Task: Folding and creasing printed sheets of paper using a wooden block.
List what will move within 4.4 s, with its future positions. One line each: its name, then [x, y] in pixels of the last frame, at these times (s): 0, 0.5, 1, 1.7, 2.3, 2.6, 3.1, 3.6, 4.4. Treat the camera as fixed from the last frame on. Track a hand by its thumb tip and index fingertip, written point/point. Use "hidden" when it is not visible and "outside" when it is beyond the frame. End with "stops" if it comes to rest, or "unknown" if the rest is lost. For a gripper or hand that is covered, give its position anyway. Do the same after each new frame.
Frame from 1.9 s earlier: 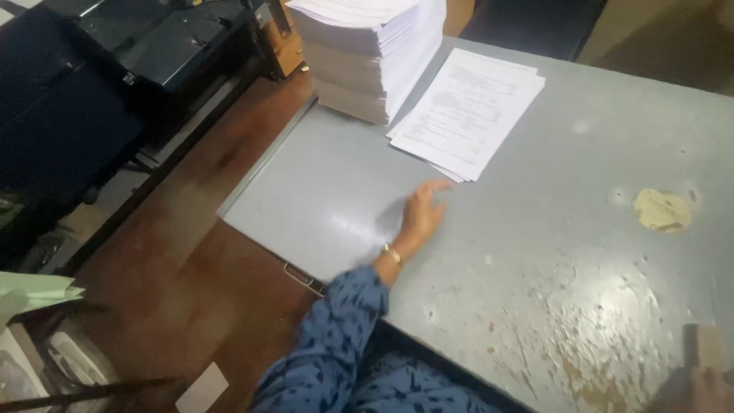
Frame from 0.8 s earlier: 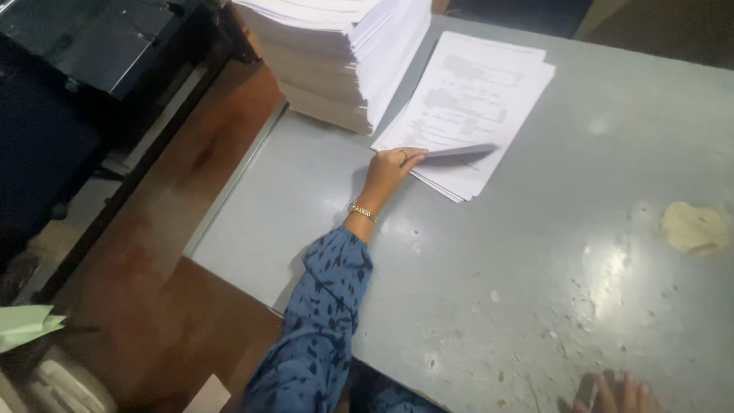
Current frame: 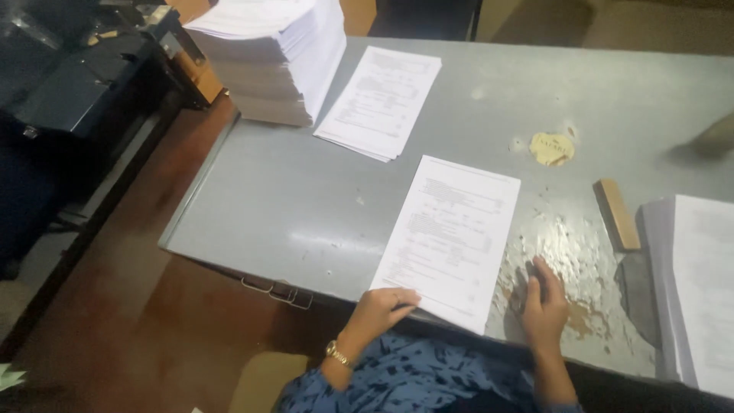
large folded printed sheet: [447, 242] [456, 258] [456, 257] [440, 259] [428, 253] [438, 254] [429, 272] [489, 261] [493, 252]
smaller printed insert sheet: hidden hidden hidden hidden hidden hidden hidden [409, 272] [414, 255]
left hand: [414, 310]/[418, 300] [420, 339]/[421, 315] [408, 320]/[424, 305] [359, 254]/[365, 257] [356, 270]/[344, 258] [373, 281]/[367, 288] [354, 274]/[347, 267] [331, 260]/[322, 249] [356, 258]/[330, 248]
right hand: [536, 281]/[536, 261] [527, 280]/[523, 267] [528, 280]/[522, 269] [529, 284]/[544, 261] [471, 306]/[487, 271] [435, 325]/[456, 287] [503, 322]/[497, 309] [683, 302]/[690, 317] [485, 291]/[500, 263]

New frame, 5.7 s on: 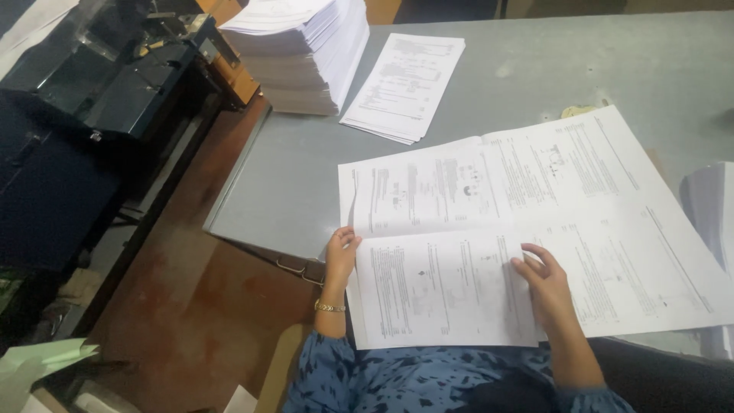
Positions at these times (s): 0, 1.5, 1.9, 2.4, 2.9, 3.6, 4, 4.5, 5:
smaller printed insert sheet: [436, 235] [452, 260] [451, 312] [441, 268] [435, 239] [441, 254] [429, 237] [430, 222] [433, 215]
left hand: [357, 238]/[351, 228] [365, 242]/[361, 232] [362, 243]/[364, 234] [364, 244]/[364, 240] [375, 260]/[374, 251] [381, 280]/[378, 268] [366, 261]/[356, 248] [442, 319]/[447, 266] [438, 302]/[443, 264]
right hand: [515, 262]/[525, 243] [534, 257]/[533, 239] [537, 271]/[538, 281] [529, 287]/[528, 272] [510, 321]/[490, 322] [490, 293]/[485, 285] [482, 241]/[488, 225] [478, 235]/[486, 221] [479, 230]/[486, 215]

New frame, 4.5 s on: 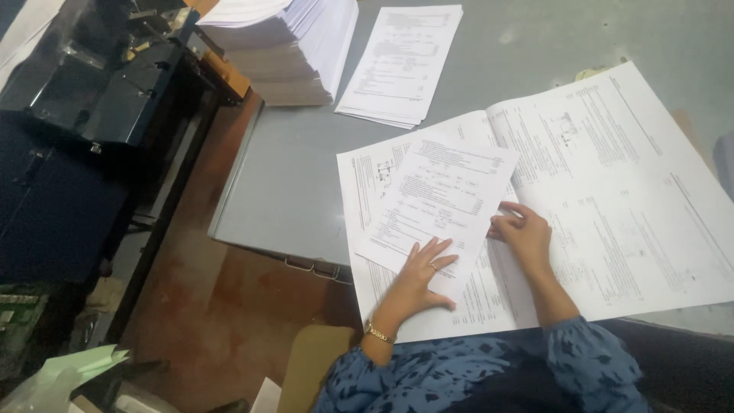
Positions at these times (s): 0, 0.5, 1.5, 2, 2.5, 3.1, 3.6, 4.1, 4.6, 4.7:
smaller printed insert sheet: [438, 212] [441, 205] [438, 205] [440, 203] [430, 212] [440, 235] [437, 253] [432, 259] [434, 271] [439, 271]
left hand: [458, 315]/[460, 259] [452, 298]/[455, 257] [453, 259]/[441, 231] [441, 257]/[444, 228] [453, 278]/[448, 275] [386, 248]/[384, 237] [394, 255]/[381, 240] [393, 258]/[377, 246] [381, 290]/[381, 250] [392, 284]/[386, 249]
right hand: [491, 221]/[498, 205] [492, 216]/[498, 199] [464, 224]/[478, 200] [473, 226]/[502, 194] [477, 226]/[475, 214] [486, 224]/[483, 223] [489, 254]/[477, 253] [498, 272]/[506, 230] [495, 271]/[482, 253] [496, 270]/[484, 248]

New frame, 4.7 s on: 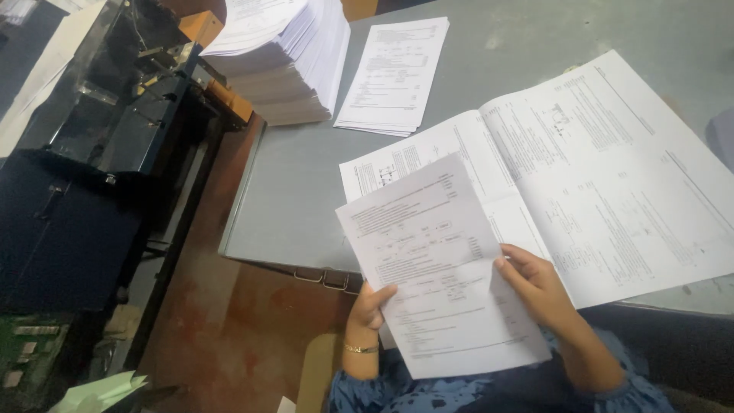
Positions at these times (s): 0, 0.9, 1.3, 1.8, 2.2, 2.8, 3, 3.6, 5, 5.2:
smaller printed insert sheet: [442, 270] [440, 262] [439, 264] [447, 262] [442, 256] [440, 260] [440, 268] [448, 290] stops
left hand: [398, 287]/[390, 253] [416, 272]/[399, 265] [416, 274]/[400, 268] [404, 267]/[396, 262] [400, 262]/[395, 257] [379, 246]/[343, 232] [378, 244]/[316, 213] [429, 239]/[430, 216] [441, 239]/[444, 223] [441, 241]/[442, 226]
right hand: [495, 262]/[482, 242] [495, 245]/[484, 240] [501, 248]/[487, 247] [499, 239]/[490, 236] [501, 238]/[489, 234] [508, 247]/[492, 247] [509, 257]/[497, 259] [508, 274]/[497, 267] [499, 279]/[488, 281] [498, 280]/[488, 284]

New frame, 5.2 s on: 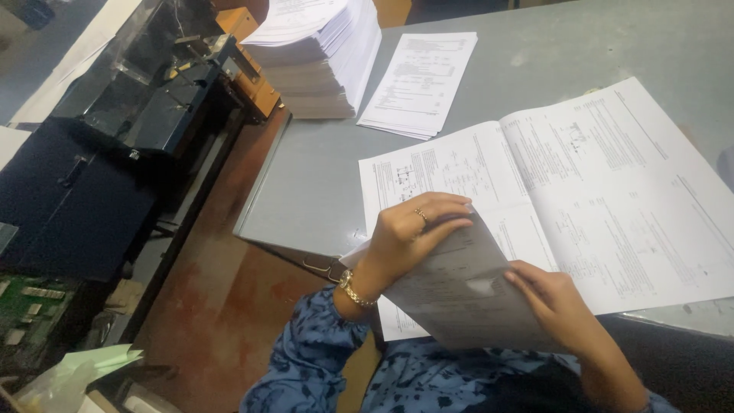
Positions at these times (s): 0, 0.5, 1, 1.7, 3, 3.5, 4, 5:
smaller printed insert sheet: [464, 282] [464, 287] [464, 288] [456, 196] [433, 204] [438, 215] [436, 212] [430, 212]
left hand: [465, 225]/[468, 211] [465, 227]/[468, 224] [463, 237]/[467, 227] [346, 160]/[341, 162] [388, 262]/[383, 265] [396, 274]/[395, 267] [392, 240]/[391, 231] [391, 238]/[389, 228]
right hand: [509, 278]/[499, 282] [510, 279]/[498, 280] [510, 281]/[501, 281] [680, 253]/[679, 238] [446, 272]/[432, 256] [433, 283]/[420, 263] [437, 272]/[417, 256] [430, 272]/[408, 261]

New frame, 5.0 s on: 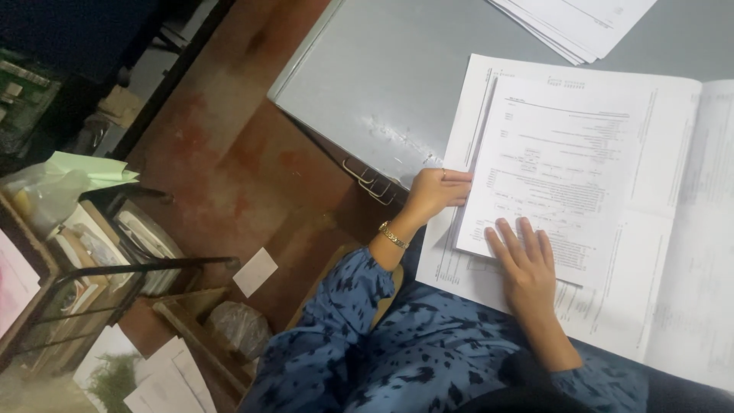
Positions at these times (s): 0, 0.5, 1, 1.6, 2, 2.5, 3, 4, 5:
smaller printed insert sheet: [544, 181] [544, 180] [543, 181] [544, 183] [544, 183] [544, 180] [537, 164] [544, 168] [552, 172]
left hand: [472, 189]/[472, 174] [470, 189]/[473, 174] [474, 184]/[472, 174] [475, 191]/[472, 175] [475, 191]/[472, 175] [474, 187]/[469, 172] [467, 166]/[460, 150] [472, 168]/[467, 157] [478, 178]/[472, 164]
right hand: [507, 253]/[487, 231] [502, 253]/[487, 231] [503, 253]/[485, 231] [503, 254]/[485, 231] [504, 252]/[486, 230] [488, 255]/[483, 229] [542, 225]/[551, 202] [544, 257]/[571, 217] [469, 243]/[482, 216]

